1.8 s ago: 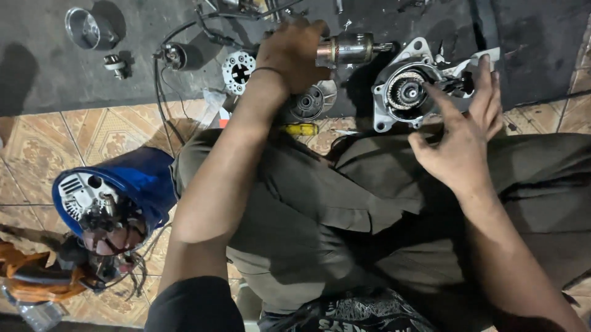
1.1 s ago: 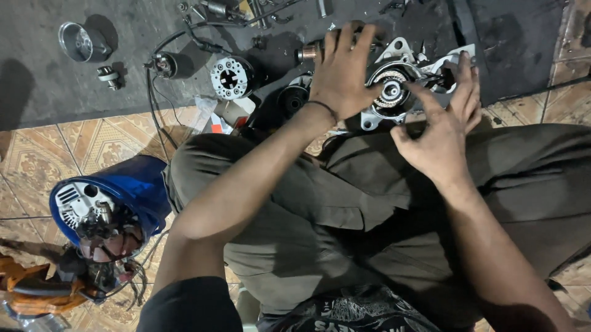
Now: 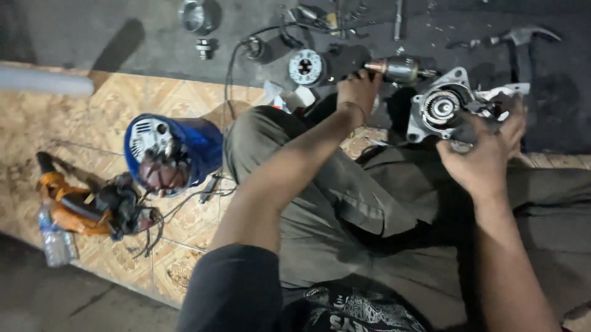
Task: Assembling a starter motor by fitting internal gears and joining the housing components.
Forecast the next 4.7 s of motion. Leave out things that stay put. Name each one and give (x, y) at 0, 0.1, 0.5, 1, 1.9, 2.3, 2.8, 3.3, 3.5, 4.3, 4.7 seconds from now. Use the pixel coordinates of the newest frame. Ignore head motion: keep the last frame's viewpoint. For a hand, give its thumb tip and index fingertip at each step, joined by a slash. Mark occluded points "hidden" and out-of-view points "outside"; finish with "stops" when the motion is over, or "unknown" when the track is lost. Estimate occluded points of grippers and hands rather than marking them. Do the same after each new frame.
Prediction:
round metal gear cover with centre bearing: (364, 101) (364, 101) (364, 101) (364, 101) (364, 101) (364, 101) (364, 101) (364, 101) (356, 96) (364, 112) (430, 129)
silver starter drive housing with ring gear: (451, 106) (452, 105) (451, 111) (455, 107) (436, 107) (431, 105) (420, 107) (421, 105) (426, 108) (457, 147) (488, 152)
left hand: (365, 88)/(372, 73) (364, 94)/(373, 76) (351, 117)/(375, 83) (361, 98)/(376, 76) (362, 93)/(372, 74) (362, 89)/(371, 72) (359, 89)/(368, 72) (355, 89)/(366, 70) (352, 87)/(358, 66) (353, 128)/(348, 68) (394, 132)/(402, 71)
right hand: (443, 145)/(460, 117) (440, 145)/(458, 119) (497, 139)/(524, 105) (511, 96)/(519, 88) (497, 98)/(525, 83) (495, 98)/(510, 82) (488, 97)/(520, 75) (488, 95)/(524, 73) (490, 96)/(529, 75) (509, 90)/(535, 81) (503, 91)/(506, 94)

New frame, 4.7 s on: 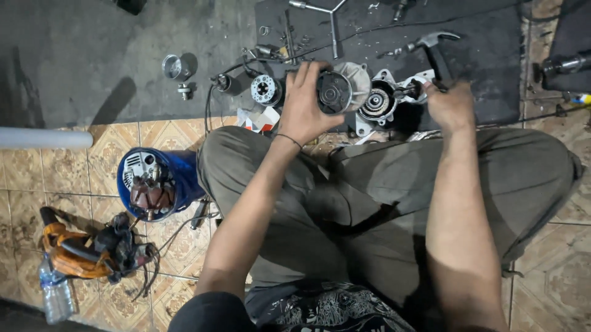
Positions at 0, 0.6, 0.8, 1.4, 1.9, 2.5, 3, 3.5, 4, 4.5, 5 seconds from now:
round metal gear cover with centre bearing: (342, 89) (358, 91) (380, 86) (406, 92) (410, 95) (382, 97) (388, 103) (384, 97) stops
silver starter drive housing with ring gear: (388, 100) (398, 107) (398, 107) (398, 107) (398, 107) (398, 107) (396, 84) (389, 73) (385, 70) (389, 87) (392, 90)
left hand: (340, 117)/(331, 68) (359, 117)/(343, 70) (390, 109)/(358, 79) (411, 129)/(377, 91) (390, 126)/(415, 58) (389, 122)/(363, 79) (393, 130)/(363, 87) (398, 121)/(357, 86) (397, 127)/(356, 85) (367, 69)/(365, 50) (346, 81)/(356, 70)
right hand: (429, 86)/(435, 89) (439, 79)/(444, 75) (426, 74)/(424, 72) (440, 70)/(423, 65) (438, 54)/(415, 68) (458, 48)/(445, 60) (452, 57)/(447, 66) (438, 62)/(428, 68) (433, 64)/(424, 69) (436, 63)/(426, 68) (416, 82)/(429, 72)

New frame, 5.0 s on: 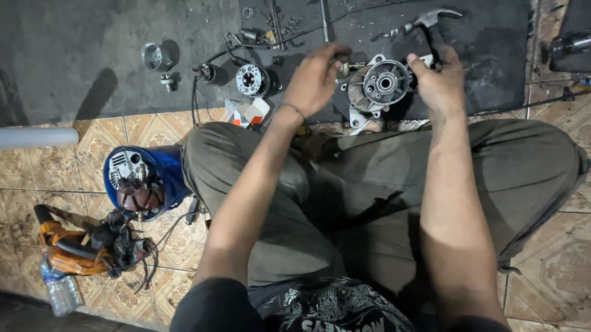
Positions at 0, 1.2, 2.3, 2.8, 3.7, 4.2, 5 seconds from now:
round metal gear cover with centre bearing: (380, 85) (372, 82) (369, 87) (370, 89) (368, 94) (371, 94) (365, 84)
silver starter drive housing with ring gear: (392, 85) (379, 77) (386, 82) (388, 83) (389, 87) (386, 85) (397, 79)
left hand: (338, 65)/(349, 52) (371, 113)/(354, 64) (367, 118)/(357, 68) (360, 121)/(360, 69) (356, 123)/(361, 70) (367, 122)/(363, 68) (372, 119)/(358, 62)
right hand: (415, 61)/(429, 48) (412, 60)/(421, 53) (415, 85)/(419, 69) (410, 84)/(422, 67) (413, 89)/(425, 71) (417, 91)/(419, 69) (414, 86)/(421, 69)

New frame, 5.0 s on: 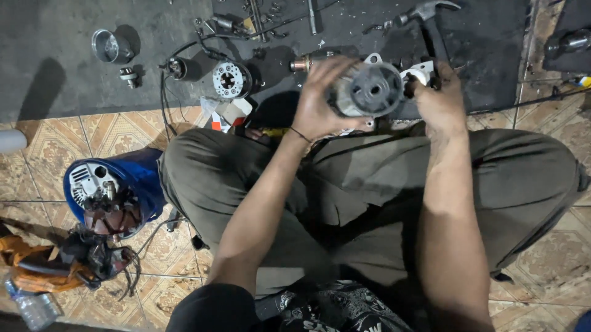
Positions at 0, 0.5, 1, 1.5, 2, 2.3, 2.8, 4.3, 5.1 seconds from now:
round metal gear cover with centre bearing: (368, 90) (340, 56) (342, 51) (115, 55) (103, 61) (163, 53) (354, 98) (364, 91) (365, 97)
silver starter drive housing with ring gear: (402, 83) (374, 96) (375, 95) (367, 95) (388, 105) (375, 104) (387, 94) (383, 80) (383, 87)
left hand: (372, 125)/(357, 62) (347, 91)/(324, 34) (341, 79)/(325, 48) (107, 75)/(122, 43) (102, 79)/(110, 53) (184, 81)/(169, 64) (349, 121)/(337, 71) (369, 114)/(350, 66) (369, 120)/(349, 71)
right hand: (415, 84)/(423, 63) (414, 82)/(422, 64) (412, 80)/(421, 63) (414, 72)/(436, 67) (441, 76)/(443, 80) (425, 73)/(441, 73) (418, 73)/(427, 65) (397, 66)/(406, 51) (400, 71)/(410, 56)

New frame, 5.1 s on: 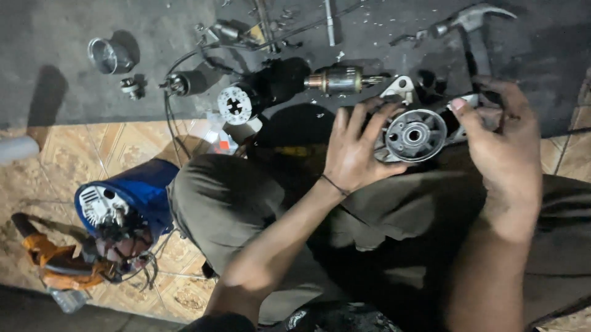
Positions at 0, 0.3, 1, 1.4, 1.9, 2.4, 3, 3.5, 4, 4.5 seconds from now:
round metal gear cover with centre bearing: (411, 136) (413, 136) (419, 128) (418, 126) (404, 127) (408, 126) (410, 124) (430, 114) (412, 116) (389, 135)
silver starter drive housing with ring gear: (434, 122) (435, 117) (446, 90) (450, 84) (431, 101) (416, 112) (401, 115) (394, 119) (385, 125) (413, 112)
left hand: (414, 164)/(396, 104) (411, 164)/(397, 104) (409, 155)/(395, 98) (406, 155)/(394, 97) (399, 163)/(381, 91) (341, 137)/(341, 94) (358, 143)/(363, 95) (336, 130)/(346, 90) (351, 131)/(354, 87) (343, 125)/(364, 103)
right hand: (462, 107)/(476, 86) (460, 107)/(475, 86) (482, 85)/(479, 91) (481, 81)/(474, 86) (449, 95)/(462, 78) (447, 119)/(469, 79) (416, 162)/(420, 97) (424, 150)/(455, 97) (401, 149)/(429, 100) (371, 160)/(409, 128)

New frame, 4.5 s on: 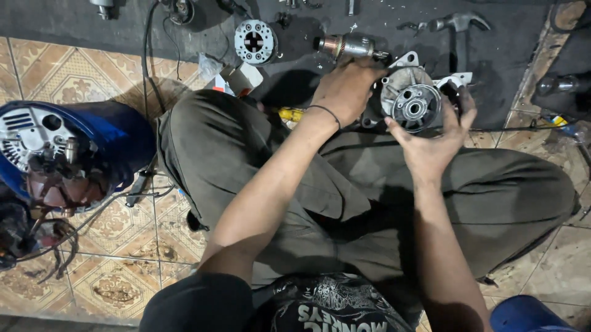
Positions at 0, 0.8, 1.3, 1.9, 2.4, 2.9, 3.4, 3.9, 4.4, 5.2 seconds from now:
round metal gear cover with centre bearing: (411, 100) (412, 97) (417, 101) (479, 78) (476, 84) (411, 75) (397, 52) (423, 94) (410, 72) (417, 89)
left hand: (360, 92)/(383, 73) (384, 100)/(377, 68) (399, 95)/(386, 65) (428, 82)/(435, 51) (451, 130)/(432, 72) (428, 108)/(393, 56) (397, 91)/(393, 22) (403, 131)/(421, 57) (394, 116)/(423, 22) (420, 114)/(397, 71)
right hand: (388, 124)/(430, 94) (448, 109)/(451, 109) (427, 119)/(447, 105) (490, 117)/(503, 110) (471, 121)/(511, 99) (393, 138)/(446, 112) (581, 125)/outside (556, 105)/(557, 94) (571, 117)/(569, 103) (560, 118)/(553, 106)

